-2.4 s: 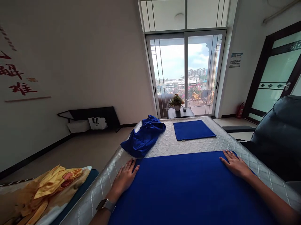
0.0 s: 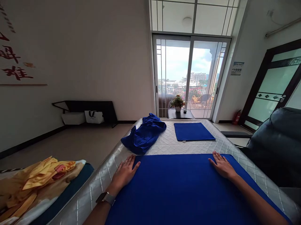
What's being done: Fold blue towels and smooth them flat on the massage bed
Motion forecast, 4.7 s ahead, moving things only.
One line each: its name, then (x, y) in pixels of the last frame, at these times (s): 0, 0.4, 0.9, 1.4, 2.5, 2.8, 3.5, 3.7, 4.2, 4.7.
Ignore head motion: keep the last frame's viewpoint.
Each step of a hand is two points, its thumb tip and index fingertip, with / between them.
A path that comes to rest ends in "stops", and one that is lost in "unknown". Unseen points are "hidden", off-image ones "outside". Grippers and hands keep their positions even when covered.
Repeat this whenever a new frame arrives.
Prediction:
large blue towel with white tag: (187, 187) (187, 186) (188, 188) (191, 186) (191, 183) (186, 181) (185, 182) (186, 183) (187, 187) (188, 186)
left hand: (138, 164)/(135, 156) (138, 164)/(135, 156) (139, 164)/(136, 156) (139, 164)/(136, 157) (138, 163)/(135, 155) (136, 163)/(134, 155) (130, 198)/(131, 180) (132, 204)/(134, 183) stops
right hand: (210, 160)/(213, 153) (222, 160)/(226, 153) (209, 158)/(212, 151) (163, 171)/(168, 159) (220, 161)/(222, 153) (222, 165)/(222, 156) unknown

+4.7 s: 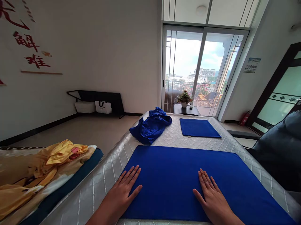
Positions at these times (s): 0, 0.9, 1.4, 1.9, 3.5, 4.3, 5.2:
left hand: (140, 188)/(142, 169) (137, 187)/(140, 169) (139, 154)/(140, 141) (143, 153)/(143, 146) stops
right hand: (193, 190)/(198, 172) (249, 198)/(246, 182) unknown

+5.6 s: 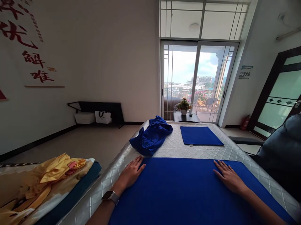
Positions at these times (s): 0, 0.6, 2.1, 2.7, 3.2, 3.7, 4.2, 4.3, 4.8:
left hand: (145, 165)/(145, 157) (145, 164)/(144, 157) (146, 165)/(145, 157) (145, 165)/(144, 156) (145, 164)/(142, 155) (145, 164)/(142, 153) (142, 179)/(141, 165) (139, 192)/(139, 173) (136, 203)/(134, 182)
right hand: (214, 171)/(214, 161) (236, 171)/(236, 163) (164, 186)/(169, 171) (207, 183)/(210, 169) (230, 184)/(229, 173) (237, 184)/(236, 172) (239, 187)/(236, 177) (239, 189)/(236, 177) (238, 185)/(235, 171)

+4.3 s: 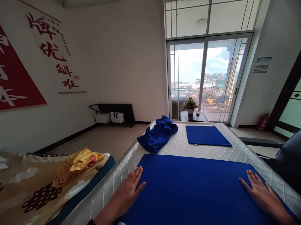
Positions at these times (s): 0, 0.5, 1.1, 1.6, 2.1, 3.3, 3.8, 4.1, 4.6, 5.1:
left hand: (144, 185)/(143, 168) (141, 194)/(139, 175) (142, 201)/(143, 180) (143, 201)/(143, 179) (142, 201)/(143, 179) (148, 178)/(148, 164) (155, 162)/(155, 155) stops
right hand: (247, 192)/(244, 179) (244, 188)/(242, 173) (140, 205)/(148, 182) (164, 206)/(172, 183) unknown

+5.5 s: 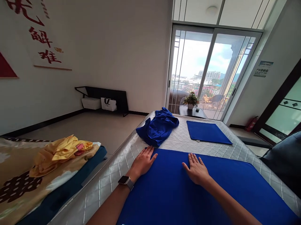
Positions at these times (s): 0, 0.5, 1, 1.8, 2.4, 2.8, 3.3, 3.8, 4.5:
right hand: (182, 162)/(189, 154) (211, 166)/(214, 157) (235, 168)/(239, 160) (226, 165)/(232, 168) (159, 166)/(166, 154) (173, 163)/(179, 152) (215, 165)/(218, 156) (240, 165)/(244, 160) (241, 168)/(244, 161)

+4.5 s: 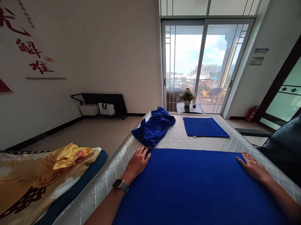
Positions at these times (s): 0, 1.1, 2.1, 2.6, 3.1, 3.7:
right hand: (238, 159)/(242, 152) (169, 195)/(173, 173) (256, 191)/(255, 176) (254, 183)/(252, 173) (176, 170)/(178, 158) (220, 163)/(220, 153)

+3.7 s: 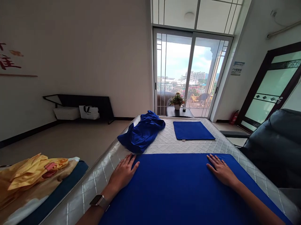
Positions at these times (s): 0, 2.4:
right hand: (207, 165)/(207, 156) (231, 152)/(231, 152)

